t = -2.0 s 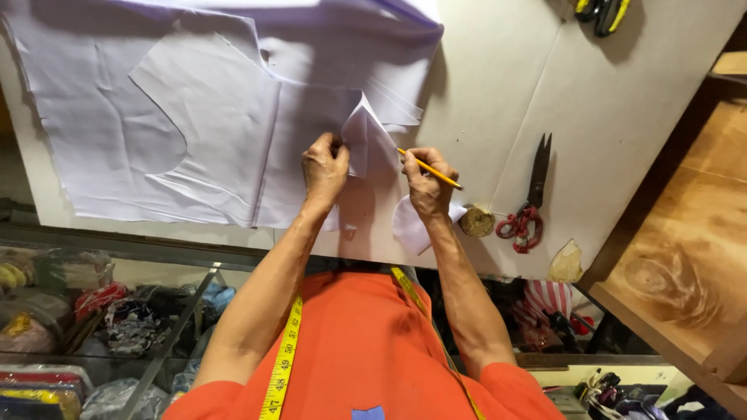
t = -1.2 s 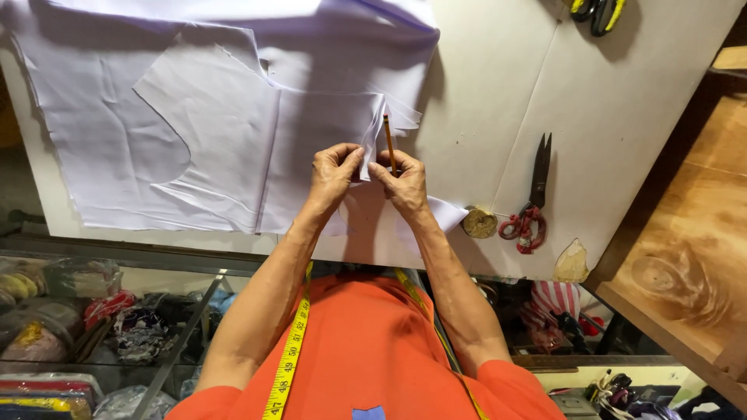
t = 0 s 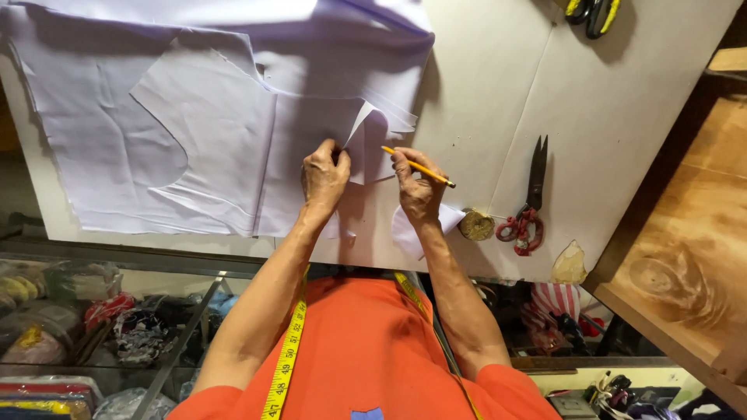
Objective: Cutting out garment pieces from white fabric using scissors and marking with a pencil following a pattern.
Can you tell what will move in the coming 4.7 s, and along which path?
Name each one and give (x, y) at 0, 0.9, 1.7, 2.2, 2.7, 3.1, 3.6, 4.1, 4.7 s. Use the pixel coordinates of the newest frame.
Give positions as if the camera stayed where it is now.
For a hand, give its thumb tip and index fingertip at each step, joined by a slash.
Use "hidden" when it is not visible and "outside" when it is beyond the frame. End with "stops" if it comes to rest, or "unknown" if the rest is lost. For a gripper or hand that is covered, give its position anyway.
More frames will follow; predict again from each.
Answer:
yellow pencil: (418, 167) (399, 120) (458, 148) (429, 187) stops
cut white bodice panel: (251, 148) (257, 148) (271, 153) (290, 152) (198, 161) (201, 163) (187, 162) outside outside
left hand: (342, 155)/(342, 155) (337, 156)/(339, 153) (206, 192)/(194, 193) (309, 207)/(305, 206) (278, 207)/(265, 182) (279, 215)/(267, 193) (286, 216)/(323, 203) outside outside
right hand: (391, 154)/(391, 150) (386, 132)/(370, 126) (464, 166)/(473, 148) (347, 196)/(332, 193) (326, 197)/(345, 195) (337, 174)/(351, 182) (335, 163)/(339, 169) outside outside

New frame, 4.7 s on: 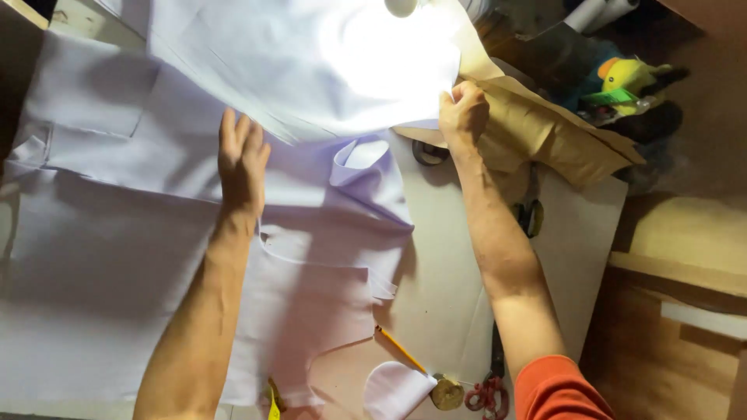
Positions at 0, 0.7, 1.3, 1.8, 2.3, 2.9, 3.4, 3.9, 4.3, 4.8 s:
stack of cut white fabric pieces: (334, 72) (309, 76) (416, 169) (392, 376) outside outside outside (158, 401) (210, 330) (194, 330)
left hand: (257, 133)/(237, 116) (243, 342)/(215, 320) (238, 351)/(211, 324) (235, 372)/(219, 339) outside/(252, 412) outside/(22, 403) outside outside (40, 318)/(41, 308) (77, 247)/(77, 233)
right hand: (447, 96)/(453, 104) (424, 90)/(432, 94) (583, 116)/(629, 78) unknown

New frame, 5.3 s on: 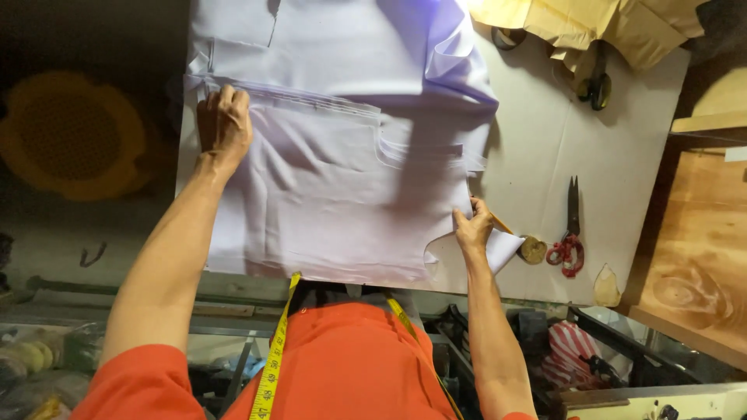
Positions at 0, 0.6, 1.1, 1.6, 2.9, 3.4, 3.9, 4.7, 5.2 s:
stack of cut white fabric pieces: (338, 192) (325, 191) (366, 195) (375, 194) (429, 189) outside hidden hidden hidden
large white fabric remnant: (344, 49) (344, 49) (344, 49) (344, 49) (344, 49) (344, 49) (300, 76) (292, 116) (290, 138)
small rounded white fabric scrap: (501, 249) (501, 249) (501, 249) (501, 249) (501, 249) (501, 249) (506, 247) (493, 331) hidden
left hand: (244, 110)/(241, 111) (238, 218)/(197, 213) (323, 215)/(333, 174) (349, 219)/(322, 205) (463, 190)/(450, 168) outside (359, 135)/(331, 104) (340, 173)/(317, 155) (345, 191)/(321, 166)
right hand: (456, 210)/(466, 200) (346, 260)/(355, 226) (379, 275)/(389, 250) (401, 277)/(412, 258) unknown

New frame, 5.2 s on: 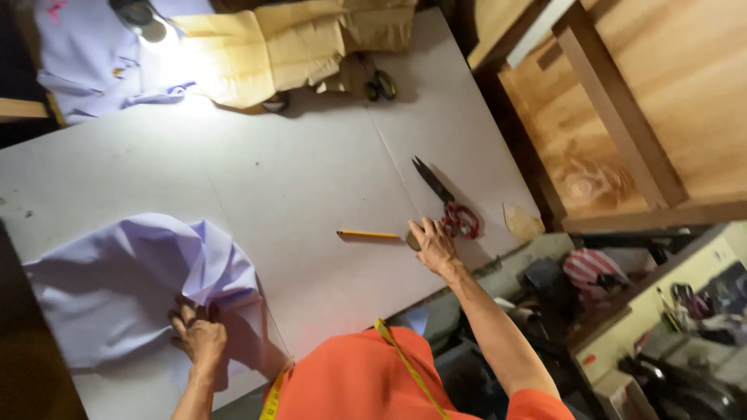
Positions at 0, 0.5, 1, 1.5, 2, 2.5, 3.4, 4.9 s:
large white fabric remnant: (146, 292) (159, 297) (154, 285) (174, 248) (230, 268) (252, 291) (194, 337) (220, 279)
round brass weight: (416, 239) (437, 211) (430, 187) (424, 164) stops
red-handled scissors: (448, 203) (457, 198) (442, 140) stops
brown paper pattern: (298, 49) (298, 49) (298, 49) (298, 49) (281, 26) outside (279, 188) (296, 208)
left hand: (211, 306)/(180, 299) (224, 314)/(203, 306) (204, 313)/(203, 309) (233, 279)/(232, 263) (416, 246)/(413, 250) (406, 249)/(407, 244) (316, 261)/(323, 263) (195, 230)/(157, 227)
right hand: (418, 253)/(410, 221) (432, 222)/(435, 194) (393, 147)/(394, 121) (356, 9)/outside (343, 9)/(355, 12) (373, 34)/(384, 48) (361, 265)/(359, 260) (281, 260)/(273, 229)

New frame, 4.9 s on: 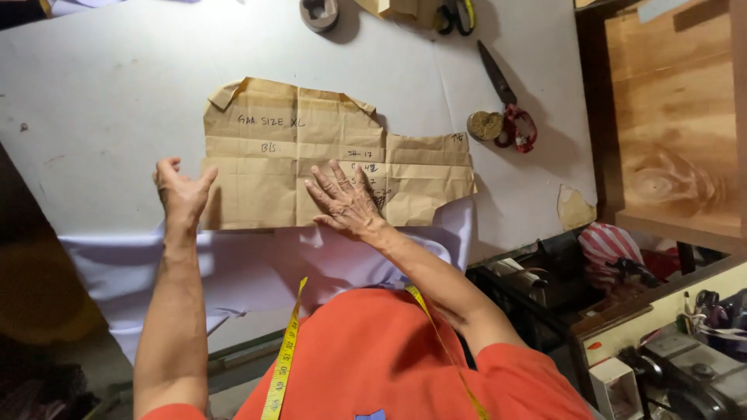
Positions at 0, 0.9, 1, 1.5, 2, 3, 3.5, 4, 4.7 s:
brown paper pattern: (333, 161) (306, 166) (312, 166) (342, 160) (343, 154) (329, 151) (309, 156) (302, 151) (283, 121)
left hand: (218, 169)/(175, 160) (205, 155)/(187, 142) (223, 153)/(206, 135) (284, 175)/(258, 168) (292, 160)/(284, 159) (304, 155)/(303, 162) (288, 160)/(290, 165) (285, 157)/(290, 160) (264, 131)/(263, 125)
right hand: (312, 218)/(305, 181) (304, 225)/(288, 187) (298, 228)/(298, 188) (362, 193)/(375, 157) (327, 239)/(336, 170) (437, 147)/(456, 142) (375, 6)/outside (380, 20)/outside (450, 179)/(456, 165)

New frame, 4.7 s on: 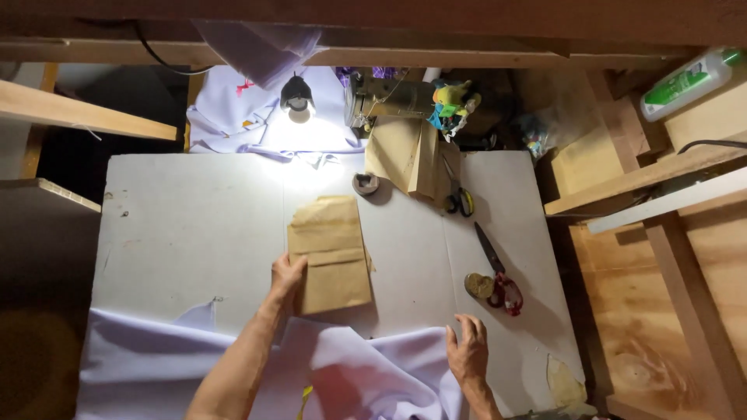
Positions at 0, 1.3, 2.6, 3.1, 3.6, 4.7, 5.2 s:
yellow pencil: hidden hidden outside outside (410, 380) outside outside
large white fabric remnant: (280, 367) (299, 301) (338, 263) hidden hidden (335, 231) (327, 266)
small rounded white fabric scrap: hidden hidden (388, 412) (388, 412) (388, 412) outside outside
brown paper pattern: (329, 254) (339, 233) stops
left hand: (305, 258)/(305, 253) (261, 319)/(254, 315) (308, 293)/(299, 291) unknown
right hand: (450, 329)/(456, 317) (400, 338)/(419, 324) outside outside (407, 370)/(418, 359) outside outside

